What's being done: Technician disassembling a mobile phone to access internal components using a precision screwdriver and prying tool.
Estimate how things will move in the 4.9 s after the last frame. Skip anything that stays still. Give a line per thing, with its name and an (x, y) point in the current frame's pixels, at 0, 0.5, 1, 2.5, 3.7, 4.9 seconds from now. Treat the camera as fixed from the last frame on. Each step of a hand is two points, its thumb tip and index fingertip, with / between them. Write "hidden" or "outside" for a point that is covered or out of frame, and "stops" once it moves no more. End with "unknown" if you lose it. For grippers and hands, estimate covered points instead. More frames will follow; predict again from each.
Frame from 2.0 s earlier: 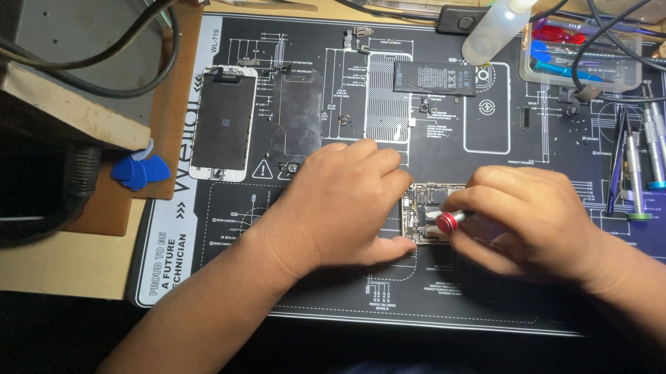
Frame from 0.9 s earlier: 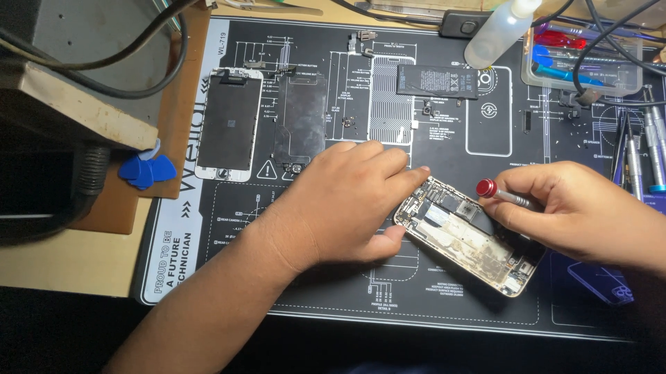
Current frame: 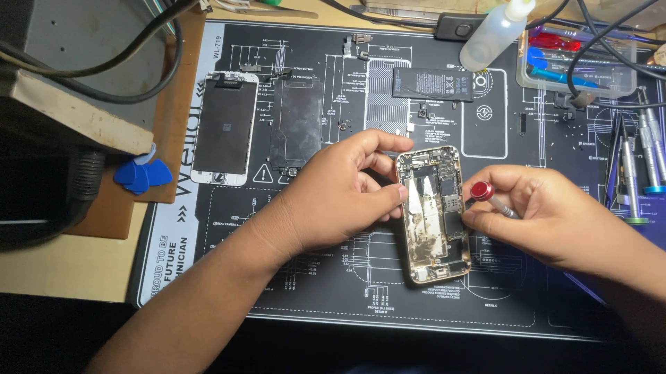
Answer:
gold phone housing: (434, 215) (429, 216) (429, 219) (428, 222) (428, 225) (430, 238)
red-capped precision screwdriver: (504, 208) (507, 189) (517, 175) hidden hidden (648, 194)
phone logic board: (448, 196) (448, 203) (447, 205) (447, 208) (447, 210) hidden
left hand: (403, 193)/(414, 148) (401, 186)/(421, 151) (398, 189)/(422, 152) (399, 190)/(416, 156) (401, 193)/(417, 157) (406, 205)/(422, 166)
right hand: (466, 220)/(456, 206) (483, 220)/(482, 203) (521, 184)/(516, 182) unknown

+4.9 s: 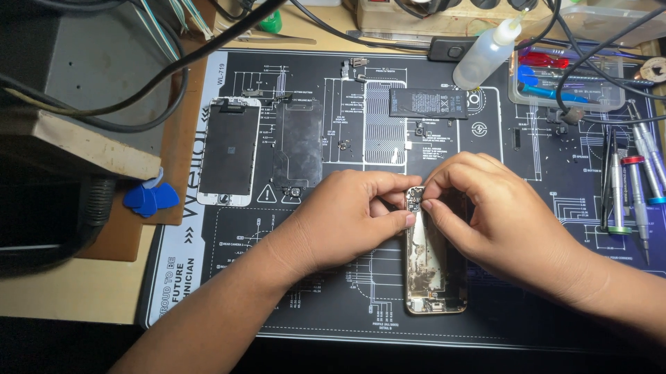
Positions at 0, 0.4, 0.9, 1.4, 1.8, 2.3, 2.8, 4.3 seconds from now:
gold phone housing: (433, 251) (432, 251) (434, 253) (433, 253) (432, 250) (435, 227) (430, 238) (438, 246)
phone logic board: hidden hidden hidden hidden (448, 235) (435, 201) (418, 218) (434, 222)
left hand: (409, 220)/(423, 181) (409, 219)/(426, 181) (412, 222)/(426, 184) (411, 224)/(425, 188) (411, 208)/(418, 186) (398, 217)/(398, 186) (388, 201)/(387, 194) (419, 225)/(402, 219)
right hand: (431, 205)/(431, 203) (432, 206)/(434, 204) (421, 209)/(429, 205) (422, 208)/(427, 206) (447, 211)/(458, 190) (431, 278)/(457, 184) (448, 273)/(435, 207) (456, 229)/(452, 215)

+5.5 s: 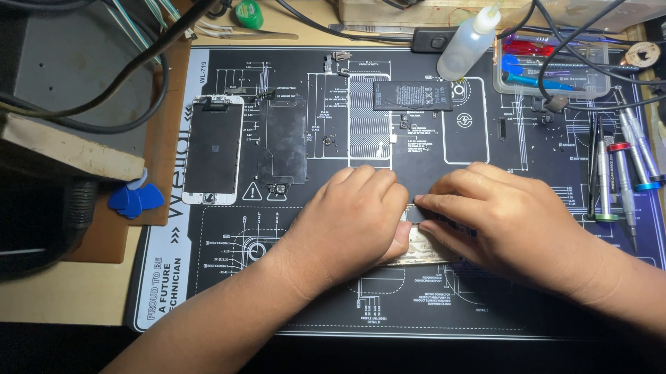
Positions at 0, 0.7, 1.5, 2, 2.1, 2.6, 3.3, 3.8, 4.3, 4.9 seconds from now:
phone logic board: (414, 214) (421, 214) (397, 215) (396, 215) (397, 214) (395, 214) (398, 211) (410, 209) (396, 177) (403, 88)
left hand: (403, 223)/(385, 211) (401, 204)/(389, 226) (353, 256)/(351, 259) (369, 254)/(356, 253) (371, 254)/(354, 250) (358, 222)/(349, 224) (359, 217)/(354, 209) (397, 222)/(399, 194) (375, 191)/(361, 185) (391, 102)/(396, 83)
right hand: (421, 222)/(420, 203) (422, 222)/(425, 202) (421, 222)/(425, 205) (419, 222)/(423, 203) (421, 223)/(425, 204) (424, 227)/(425, 204) (425, 227)/(427, 202) (425, 229)/(427, 200) (457, 184)/(457, 169) (505, 130)/(498, 122)

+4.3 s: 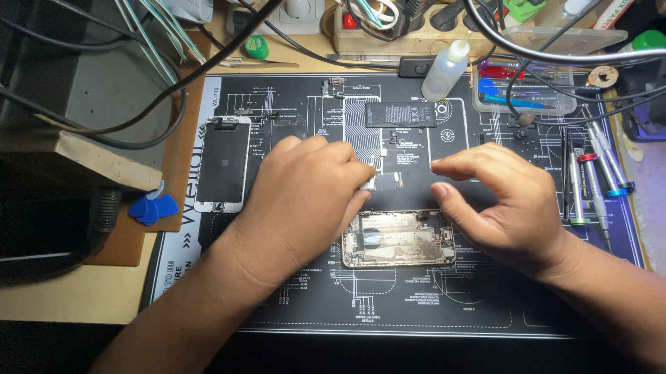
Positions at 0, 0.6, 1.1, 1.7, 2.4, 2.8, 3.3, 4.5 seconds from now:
gold phone housing: (399, 238) (399, 238) (399, 238) (399, 238) (399, 238) (399, 234) (396, 233) (389, 208)
phone logic board: (385, 180) (391, 104) stops
left hand: (367, 194)/(354, 188) (382, 116)/(386, 100) (388, 116)/(392, 99) (394, 120)/(397, 101) (377, 189)/(366, 158) (357, 280)/(351, 223) (351, 260)/(349, 220) (371, 178)/(390, 171)
right hand: (438, 185)/(438, 172) (478, 138)/(472, 131) (479, 138)/(472, 139) (475, 139)/(469, 146) (472, 145)/(467, 150) (427, 286)/(412, 205) (411, 269)/(393, 204) (424, 220)/(410, 149)

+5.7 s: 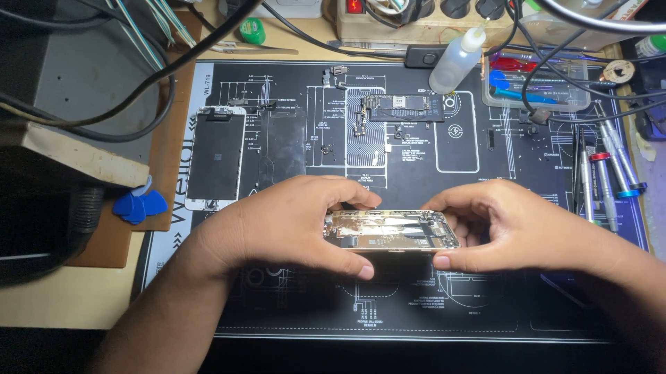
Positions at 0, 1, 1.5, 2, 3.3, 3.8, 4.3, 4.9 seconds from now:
gold phone housing: (391, 231) (401, 232) (407, 230) (405, 227) (406, 228) (406, 220) (405, 220) (404, 214)
red-capped precision screwdriver: (608, 197) (608, 197) (608, 197) (609, 195) hidden (463, 247) (415, 215) (403, 240)
left hand: (367, 277)/(378, 202) (377, 277)/(392, 208) (381, 275)/(383, 208) (382, 273)/(375, 213) (376, 270)/(360, 216) (387, 268)/(354, 215) (367, 259)/(352, 216) (378, 270)/(350, 226)
right hand: (435, 266)/(416, 234) (440, 272)/(427, 199) (579, 191)/(588, 201) (608, 165)/(636, 171) (538, 223)/(548, 232) (492, 245)/(473, 243) (452, 233)/(428, 203) (433, 266)/(423, 229)

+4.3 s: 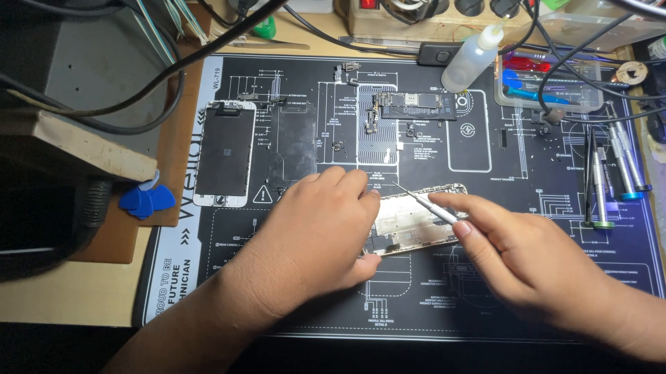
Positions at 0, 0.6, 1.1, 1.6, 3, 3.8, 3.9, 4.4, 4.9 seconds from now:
gold phone housing: (414, 220) (413, 215) (412, 218) (418, 234) (432, 236) stops
red-capped precision screwdriver: (445, 215) (427, 240) (456, 209) (468, 190) (467, 239) (462, 243) (462, 242) (459, 242) (452, 243)
left hand: (375, 259)/(361, 216) (387, 270)/(359, 225) (403, 275)/(354, 248) (432, 315)/(372, 270) (404, 297)/(386, 229) (403, 298)/(396, 198) (403, 298)/(398, 193) stops
right hand: (462, 233)/(437, 204) (442, 267)/(433, 229) (467, 231)/(466, 212) (459, 206)/(448, 182) (469, 255)/(444, 234) (460, 260)/(439, 236) (460, 260)/(438, 236) (459, 261)/(439, 236) (457, 263)/(437, 241)

